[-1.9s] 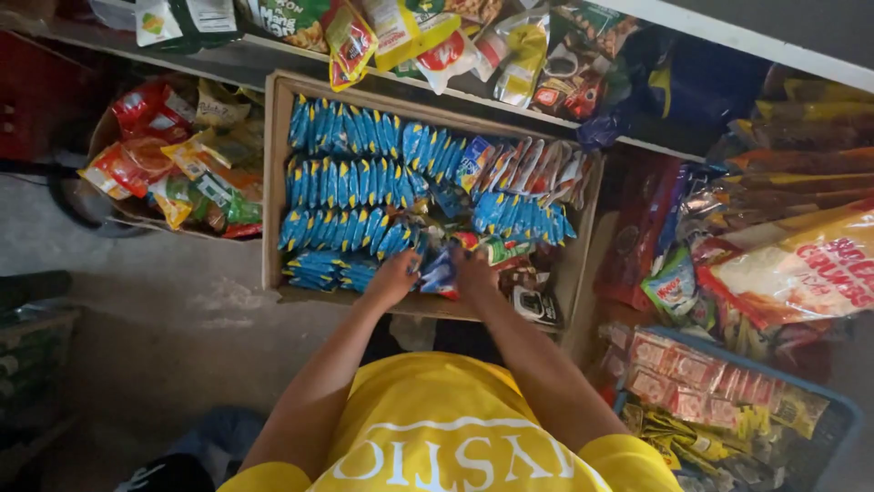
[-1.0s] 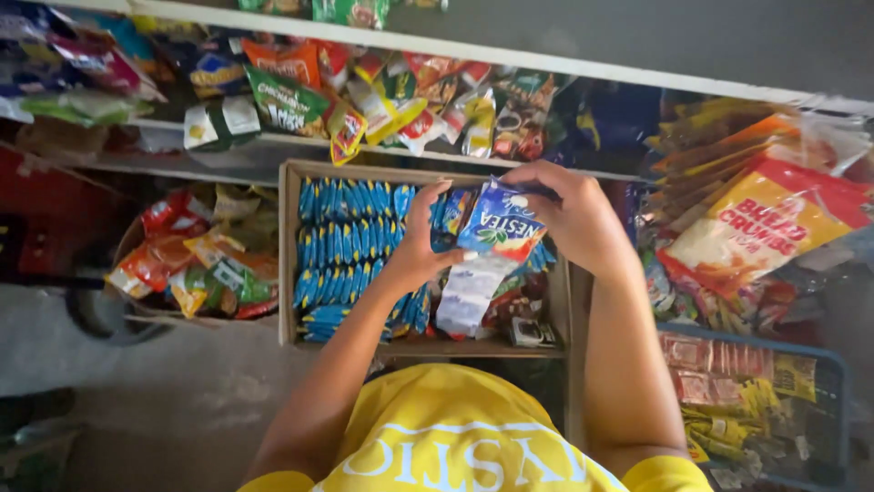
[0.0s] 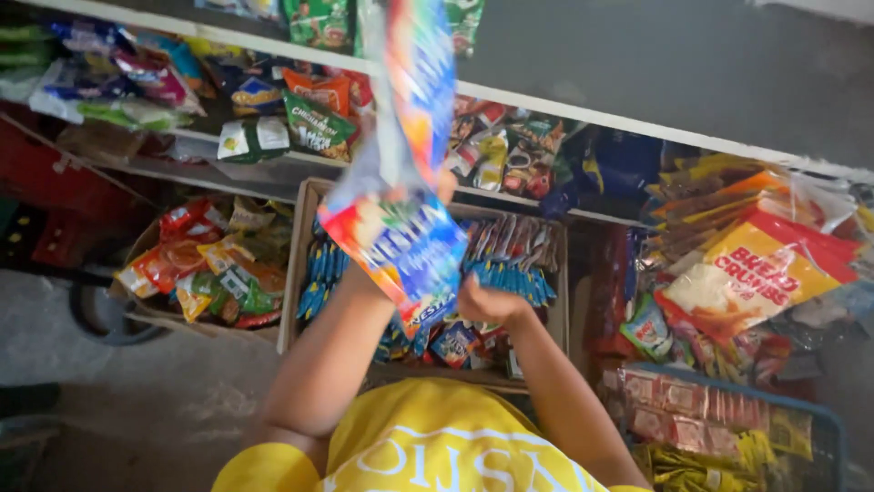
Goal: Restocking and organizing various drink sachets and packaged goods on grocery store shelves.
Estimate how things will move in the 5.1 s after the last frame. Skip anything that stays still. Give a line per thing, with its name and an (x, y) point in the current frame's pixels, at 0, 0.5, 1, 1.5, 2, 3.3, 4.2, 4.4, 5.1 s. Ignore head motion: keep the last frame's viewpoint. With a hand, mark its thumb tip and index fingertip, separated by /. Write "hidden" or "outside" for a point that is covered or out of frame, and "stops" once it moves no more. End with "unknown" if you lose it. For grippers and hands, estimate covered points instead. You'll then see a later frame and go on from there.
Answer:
Nestea Apple sachet strip: (403, 212) (501, 280) (475, 281) (509, 215) (526, 222) (509, 225) (491, 213) (509, 164) outside
left hand: (372, 131)/(381, 134) (367, 201)/(379, 200) (438, 239)/(427, 197) (475, 235)/(477, 216) (462, 264)/(458, 246) (441, 188)/(469, 167) (431, 179)/(451, 164) (517, 207)/(482, 130) outside
right hand: (466, 281)/(440, 283) (539, 327)/(501, 282) (493, 234)/(474, 221) (531, 211)/(538, 193) (577, 186)/(590, 168) (523, 206)/(547, 178) (508, 197)/(517, 179) (522, 165)/(548, 136) (554, 13)/outside

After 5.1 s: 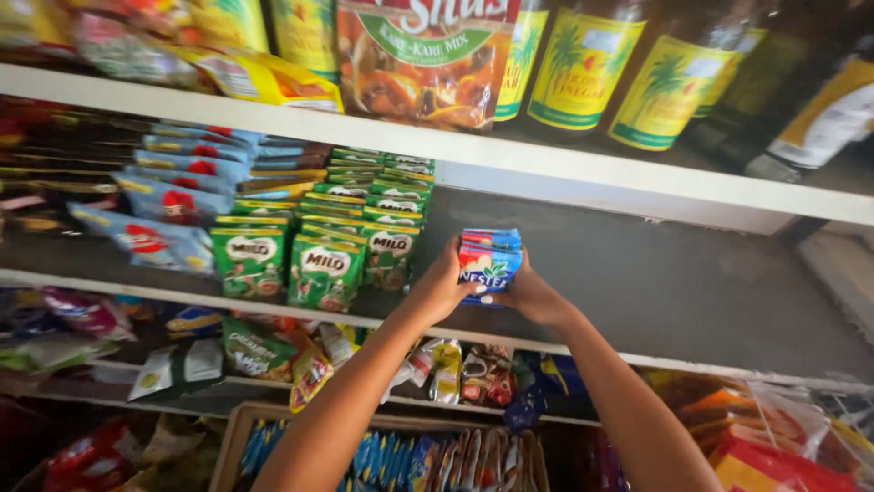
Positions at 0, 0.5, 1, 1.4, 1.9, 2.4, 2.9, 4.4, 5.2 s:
Nestea Apple sachet strip: (489, 267) (476, 219) (443, 225) (466, 232) stops
Nestea Lemon sachet strip: hidden hidden hidden hidden (428, 484) outside (430, 482) (489, 456) outside
left hand: (480, 286)/(466, 236) (474, 253)/(445, 207) (460, 264)/(462, 218) (478, 291)/(490, 266) outside/(423, 481) outside outside outside (382, 445)/(389, 422)
right hand: (484, 299)/(501, 241) (471, 240)/(482, 205) (475, 227)/(474, 211) (495, 284)/(491, 264) outside outside (474, 449)/(452, 438) (551, 428)/(566, 415) outside

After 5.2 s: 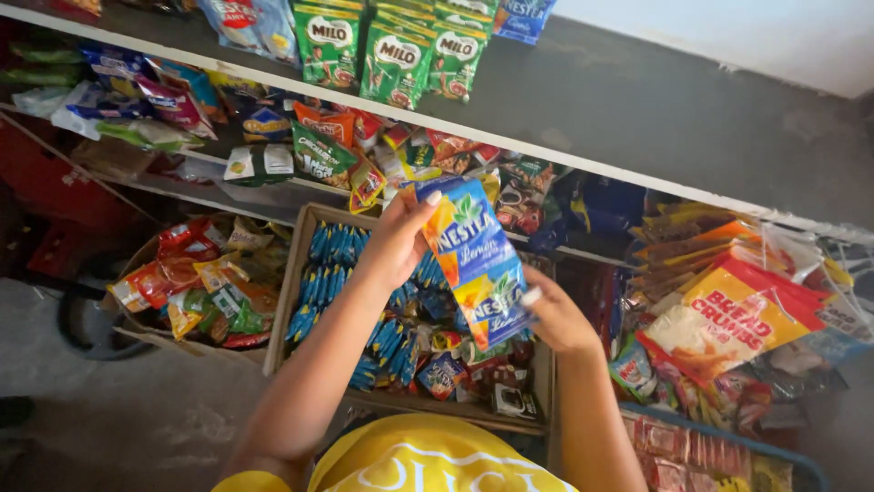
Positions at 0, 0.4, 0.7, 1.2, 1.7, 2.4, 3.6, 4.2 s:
Nestea Lemon sachet strip: (474, 260) (478, 262) (498, 305) (517, 247) (505, 271) (514, 258) (529, 33) (529, 13)
left hand: (432, 199)/(436, 188) (441, 217)/(474, 233) (465, 250)/(487, 265) (480, 244)/(479, 202) (467, 263)/(466, 220) (466, 225)/(467, 216) (516, 75)/(491, 27) (528, 68)/(514, 14)
right hand: (526, 280)/(496, 272) (486, 285)/(502, 242) (495, 303)/(522, 273) (530, 248)/(551, 225) (515, 251)/(529, 227) (531, 256)/(537, 229) (522, 78)/(538, 31) (522, 47)/(540, 21)

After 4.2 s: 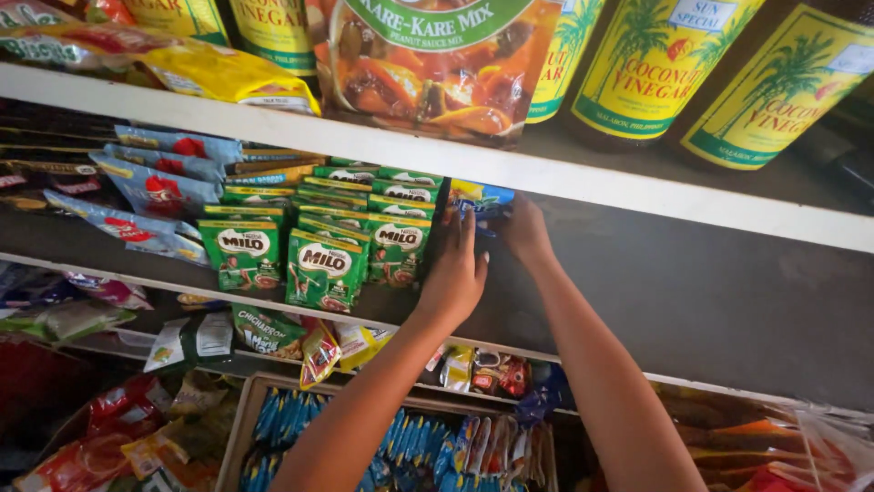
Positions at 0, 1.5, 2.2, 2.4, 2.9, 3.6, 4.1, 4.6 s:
Nestea Lemon sachet strip: (481, 208) (464, 290) stops
Nestea Lemon sachet strip: hidden hidden (487, 473) (484, 472) outside outside outside outside
left hand: (487, 258)/(464, 209) (464, 324)/(466, 295) outside outside outside/(450, 456) outside (358, 445)/(342, 421) outside
right hand: (485, 222)/(502, 195) (593, 382)/(577, 357) outside outside outside outside/(453, 472) outside outside

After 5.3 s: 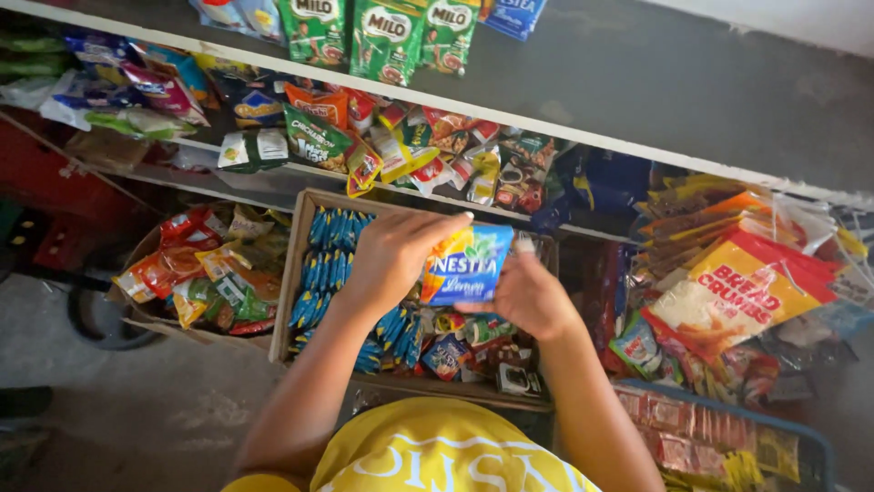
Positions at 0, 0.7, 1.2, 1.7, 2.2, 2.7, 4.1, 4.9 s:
Nestea Lemon sachet strip: (467, 267) (484, 224) (509, 197) (471, 249) (480, 233) (530, 134) (514, 59) (514, 59)
short Nestea Apple sachet strip: hidden hidden hidden hidden hidden hidden (526, 219) (509, 280)
left hand: (440, 244)/(468, 218) (440, 235)/(451, 232) (441, 271)/(435, 235) (423, 223)/(436, 200) (417, 231)/(423, 211) (513, 139)/(508, 82) (511, 98)/(496, 51) (449, 309)/(447, 289)
right hand: (496, 262)/(455, 265) (505, 230)/(523, 201) (527, 213)/(537, 186) (501, 226)/(502, 210) (529, 228)/(538, 194) (533, 139)/(584, 94) (542, 80)/(573, 44) (511, 296)/(518, 301)

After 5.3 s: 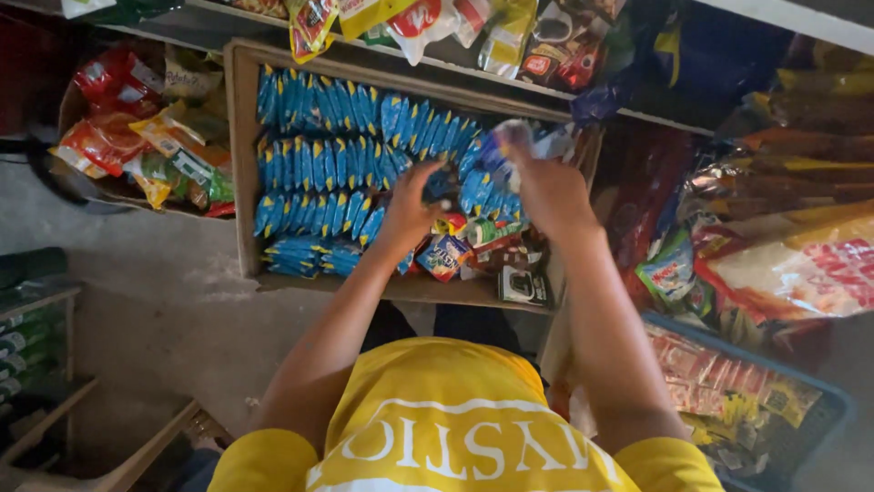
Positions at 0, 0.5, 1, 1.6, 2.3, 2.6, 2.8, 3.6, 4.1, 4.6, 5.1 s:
short Nestea Apple sachet strip: (511, 148) (489, 228) (474, 152) (552, 181) (605, 184) (652, 217) (670, 237) (496, 239) (641, 204) (519, 212) (522, 246)
short Nestea Lemon sachet strip: hidden hidden hidden (444, 228) (431, 228) (428, 252) (432, 244) (413, 151) (443, 226) (420, 162) (466, 132)
left hand: (443, 205)/(440, 163) (471, 222)/(468, 186) (455, 176)/(439, 137) (404, 197)/(396, 114) (406, 213)/(417, 161) (397, 221)/(377, 207) (390, 193)/(366, 199) (401, 197)/(410, 137) (442, 239)/(393, 126) (402, 158)/(409, 86) (396, 199)/(425, 55)
right hand: (530, 178)/(516, 144) (528, 209)/(507, 177) (505, 166)/(518, 155) (599, 143)/(669, 111) (671, 171)/(678, 114) (732, 238)/(712, 99) (777, 254)/(698, 104) (527, 191)/(600, 130) (609, 193)/(728, 74) (547, 212)/(607, 104) (534, 189)/(597, 99)

